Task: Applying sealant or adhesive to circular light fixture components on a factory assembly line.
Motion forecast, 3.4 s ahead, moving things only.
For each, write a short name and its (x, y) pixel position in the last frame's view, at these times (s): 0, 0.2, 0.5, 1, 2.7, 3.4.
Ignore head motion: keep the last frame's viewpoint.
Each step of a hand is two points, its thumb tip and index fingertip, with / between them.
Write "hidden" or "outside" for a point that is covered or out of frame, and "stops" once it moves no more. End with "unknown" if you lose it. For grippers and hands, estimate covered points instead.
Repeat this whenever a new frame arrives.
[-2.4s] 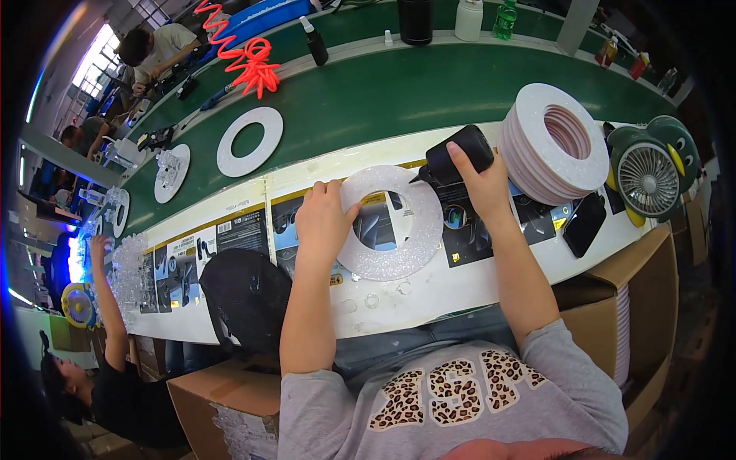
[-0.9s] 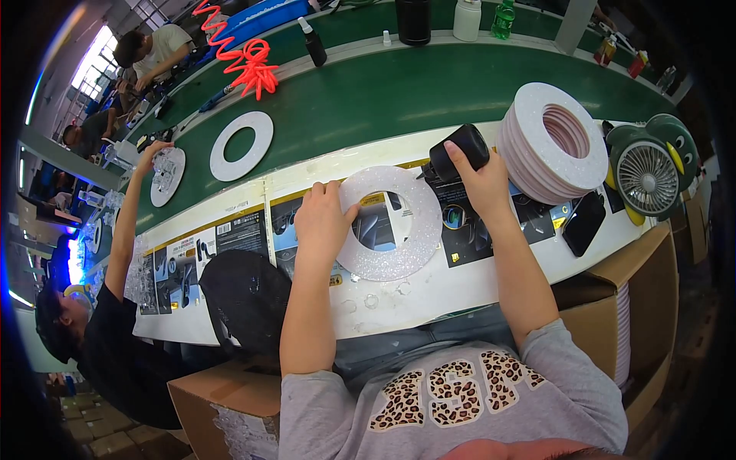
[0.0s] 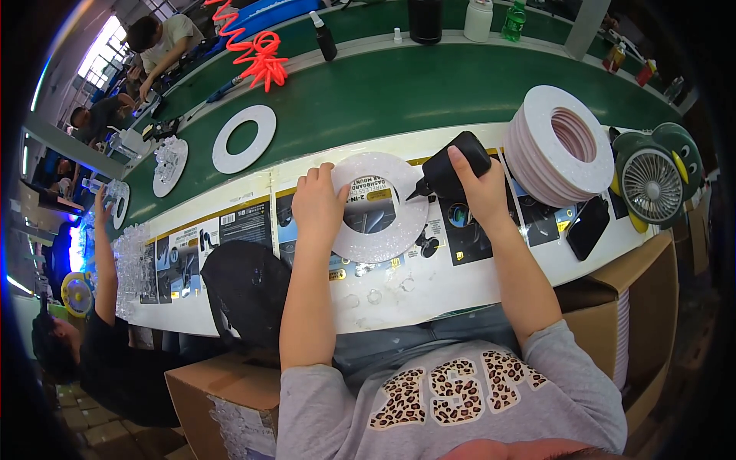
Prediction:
black glue bottle: (454, 166) (452, 166) (450, 167) (450, 167) (434, 183) (448, 171)
right hand: (449, 151)/(448, 166) (445, 153)/(446, 169) (444, 154)/(446, 170) (444, 155)/(446, 170) (427, 171)/(426, 181) (443, 156)/(442, 166)

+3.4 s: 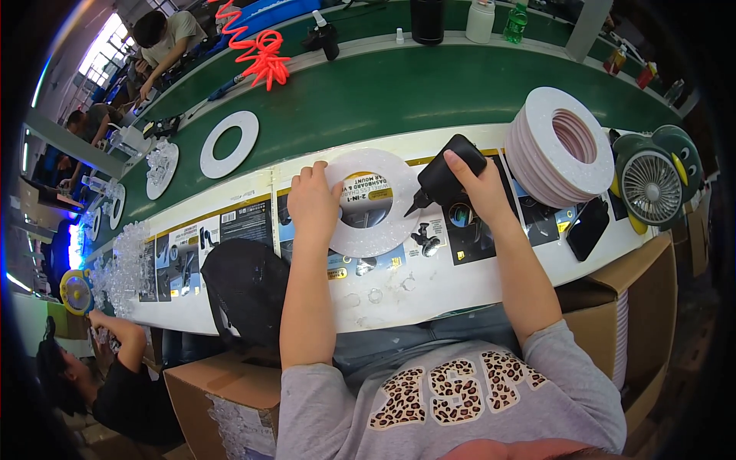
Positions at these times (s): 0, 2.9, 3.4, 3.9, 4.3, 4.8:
black glue bottle: (450, 171) (460, 164) (460, 160) (465, 144) (472, 140) (472, 139)
white glittery ring: (366, 201) hidden (365, 200) (356, 198) (347, 185) (344, 102)
right hand: (445, 156)/(443, 166) (457, 145)/(457, 163) (459, 140)/(458, 159) (487, 132)/(480, 164) (495, 130)/(484, 165) (494, 129)/(481, 161)

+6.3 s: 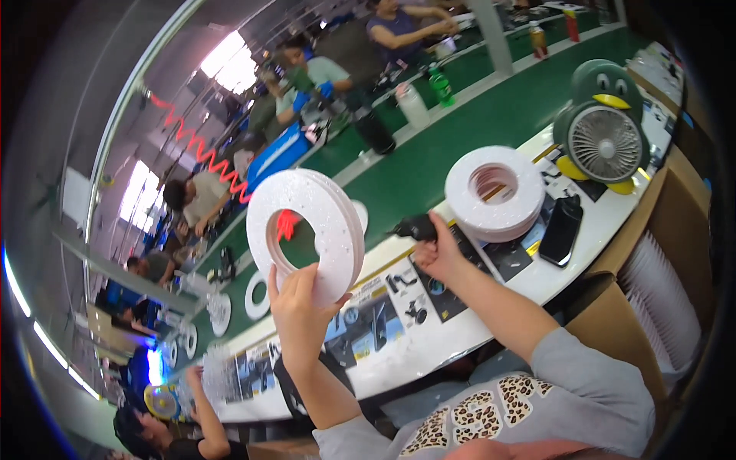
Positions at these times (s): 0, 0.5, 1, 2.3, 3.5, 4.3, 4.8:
black glue bottle: (417, 228) (437, 214) (434, 219) (403, 280) (405, 278) (401, 293) (400, 293)
small stack of white rings: (305, 237) (393, 281) (391, 287) (380, 293) stops
left hand: (345, 297)/(318, 269) (409, 327)/(403, 302) (388, 265)/(383, 262) (379, 273)/(371, 266) stops
right hand: (433, 207)/(436, 240) (451, 195)/(453, 227) (447, 196)/(438, 221) (395, 280)/(402, 281) (397, 280)/(405, 280) (392, 297)/(398, 295) (391, 298)/(399, 295)

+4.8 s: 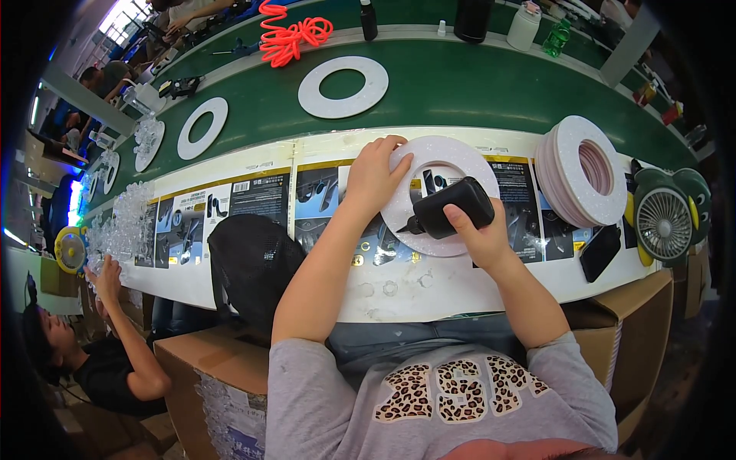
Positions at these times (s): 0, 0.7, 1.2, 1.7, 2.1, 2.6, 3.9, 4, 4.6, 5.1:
black glue bottle: (451, 209) (465, 198) (478, 186) (474, 188) (474, 188) (473, 189) (463, 200) (463, 200) (464, 199) (503, 172)
white glittery ring: (438, 194) (437, 193) (428, 183) stops
left hand: (410, 157)/(401, 145) (415, 167)/(403, 144) (400, 162)/(386, 133) stops
right hand: (442, 210)/(443, 209) (459, 196)/(454, 196) (475, 179)/(470, 182) (470, 181)/(464, 186) (471, 181)/(465, 187) (470, 180)/(464, 187) (456, 197)/(454, 204) (456, 196)/(454, 204) (457, 195)/(454, 199) (506, 157)/(497, 163)

